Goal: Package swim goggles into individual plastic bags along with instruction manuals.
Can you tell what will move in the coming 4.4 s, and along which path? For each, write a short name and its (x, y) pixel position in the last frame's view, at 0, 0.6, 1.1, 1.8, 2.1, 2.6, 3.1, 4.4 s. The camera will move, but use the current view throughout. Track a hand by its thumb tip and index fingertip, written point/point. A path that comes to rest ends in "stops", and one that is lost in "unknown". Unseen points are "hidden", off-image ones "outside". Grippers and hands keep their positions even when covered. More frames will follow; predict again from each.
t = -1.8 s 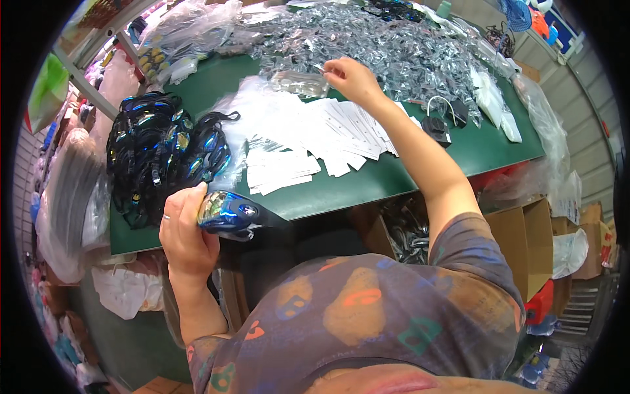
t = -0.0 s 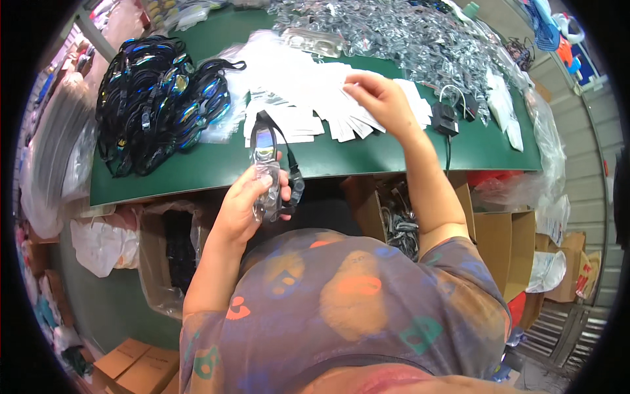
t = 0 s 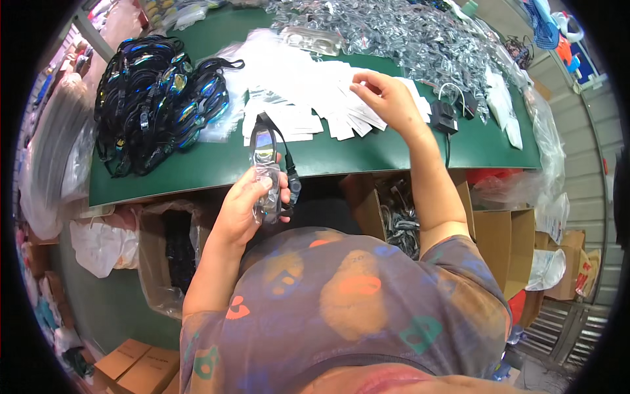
black swim goggles with mirrored lenses: (267, 171) (280, 154) (285, 163) (247, 142) (278, 140) (270, 137) (253, 142) (259, 147)
small clear accessory packet: (268, 194) (279, 176) hidden hidden hidden hidden hidden hidden
white folded instruction manual: hidden (366, 84) (286, 154) (240, 132) (276, 137) (269, 131) (247, 147) (258, 153)
left hand: (270, 178)/(281, 161) (282, 164)/(295, 148) (286, 161)/(299, 152) (251, 141)/(258, 120) (279, 145)/(286, 127) (268, 140)/(280, 132) (254, 143)/(264, 133) (272, 158)/(270, 147)
right hand: (348, 100)/(351, 93) (380, 99)/(373, 89) (311, 143)/(288, 144) (341, 98)/(321, 96) (264, 92)/(266, 76) (279, 78)/(274, 70) (276, 87)/(264, 78) (266, 85)/(264, 82)

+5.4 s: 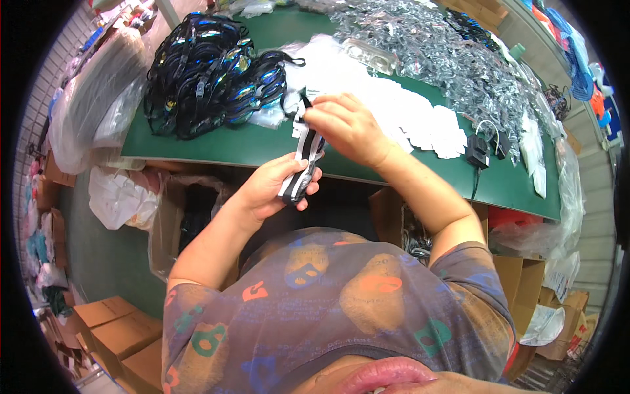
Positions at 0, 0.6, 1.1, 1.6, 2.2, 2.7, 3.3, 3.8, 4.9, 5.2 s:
black swim goggles with mirrored lenses: (303, 163) (300, 174) (314, 159) (410, 58) (411, 71) (397, 75) (397, 68) (394, 69) (420, 75) (361, 137)
white folded instruction manual: (303, 161) (300, 165) (314, 149) hidden hidden hidden hidden hidden hidden hidden
clear plastic zip bag: hidden hidden hidden hidden hidden hidden hidden hidden (247, 209) (238, 228)
left hand: (304, 159)/(318, 158) (302, 168)/(318, 171) (306, 171)/(311, 138) (307, 80)/(308, 66) (259, 124)/(259, 120) (278, 121)/(277, 114) (319, 102)/(319, 95) (316, 80)/(314, 77) (243, 215)/(239, 208) (239, 235)/(241, 230)
right hand: (317, 126)/(310, 113) (345, 162)/(313, 147) (325, 185)/(321, 160) (397, 59)/(394, 62) (408, 59)/(401, 66) (394, 64)/(385, 71) (390, 60)/(385, 66) (384, 63)/(382, 69) (411, 64)/(402, 63) (348, 188)/(324, 156)

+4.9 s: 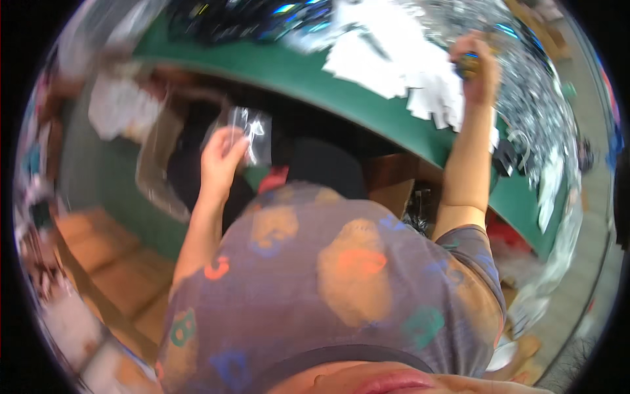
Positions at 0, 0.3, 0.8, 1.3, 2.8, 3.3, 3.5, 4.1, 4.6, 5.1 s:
black swim goggles with mirrored lenses: (476, 55) (414, 82) (258, 136) (265, 131) (281, 137) (270, 167) (265, 172) (266, 170) (253, 163) (254, 169)
white folded instruction manual: hidden hidden (267, 127) (275, 120) (292, 127) (272, 157) hidden hidden hidden hidden
clear plastic zip bag: (250, 136) (235, 155) (253, 174) (255, 168) (256, 158) (254, 145) (262, 160) (212, 142) (228, 154) (221, 174)
left hand: (243, 142)/(241, 134) (234, 162)/(237, 158) (251, 176)/(257, 169) (253, 171)/(255, 169) (252, 163)/(251, 161) (249, 159)/(252, 149) (250, 161)/(249, 153) (240, 174)/(238, 172) (236, 169)/(235, 166) (245, 173)/(244, 169)
right hand: (471, 41)/(461, 36) (379, 136)/(359, 93) (261, 167)/(257, 146) (266, 158)/(262, 141) (274, 160)/(274, 146) (274, 188)/(284, 168) (280, 189)/(280, 168) (261, 159)/(255, 177) (259, 176)/(267, 169) (266, 179)/(268, 167)

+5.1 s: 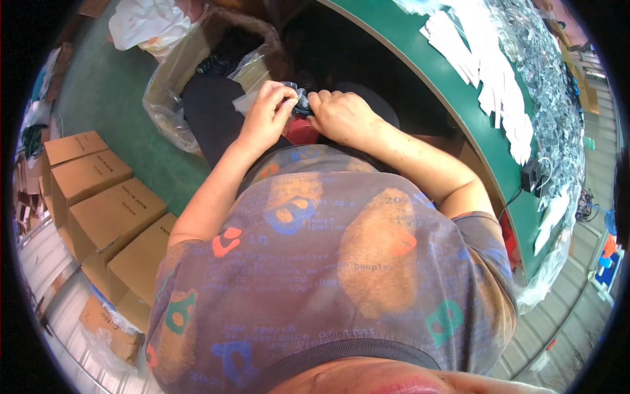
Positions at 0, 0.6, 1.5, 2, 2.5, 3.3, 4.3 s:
black swim goggles with mirrored lenses: (303, 102) (315, 99) (300, 103) (309, 100) (310, 98) (309, 94) (336, 153)
clear plastic zip bag: (264, 97) (288, 57) (265, 81) (301, 82) (303, 87) (306, 93) (335, 152)
left hand: (292, 104)/(292, 99) (295, 103)/(295, 99) (288, 77)/(300, 87) (300, 76)/(310, 92) (299, 99)/(299, 95) (308, 110)/(306, 104) (322, 161)/(312, 150)
right hand: (314, 117)/(320, 105) (317, 94)/(301, 103) (311, 129)/(305, 102) (315, 124)/(314, 92) (314, 122)/(316, 94) (315, 98)/(320, 101) (334, 116)/(321, 125)

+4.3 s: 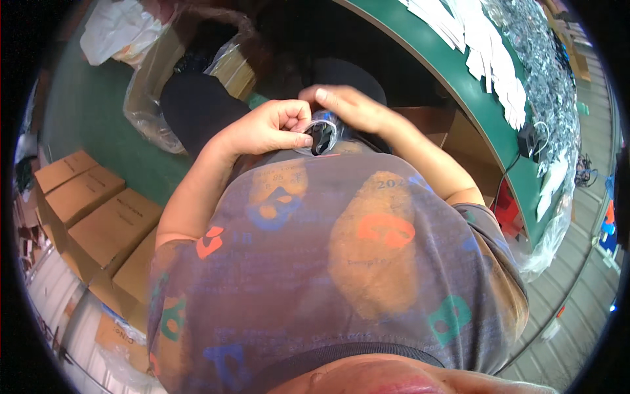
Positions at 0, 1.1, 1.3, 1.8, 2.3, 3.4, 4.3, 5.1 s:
black swim goggles with mirrored lenses: (323, 133) (335, 111) (331, 112) (325, 118) (329, 113) (356, 110) (360, 115) (364, 114)
clear plastic zip bag: (322, 132) (333, 109) (331, 112) (327, 118) (330, 112) (358, 103) (363, 108) (367, 107)
left hand: (309, 143)/(297, 133) (327, 122)/(324, 117) (328, 117)/(318, 109) (326, 94)/(331, 76) (320, 122)/(320, 98) (352, 93)/(351, 90) (355, 96)/(359, 95) (357, 98)/(349, 99)
right hand: (317, 94)/(304, 106) (352, 83)/(325, 101) (352, 85)/(328, 102) (348, 87)/(325, 104) (351, 85)/(325, 106) (375, 90)/(371, 85) (390, 90)/(379, 90) (394, 93)/(387, 90)

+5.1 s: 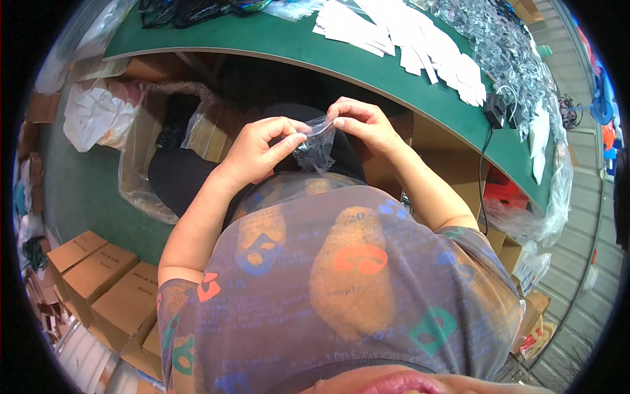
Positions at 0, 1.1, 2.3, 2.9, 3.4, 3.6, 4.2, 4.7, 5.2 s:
left hand: (301, 141)/(296, 143) (298, 140)/(294, 143) (307, 131)/(296, 112) (317, 127)/(305, 94) stops

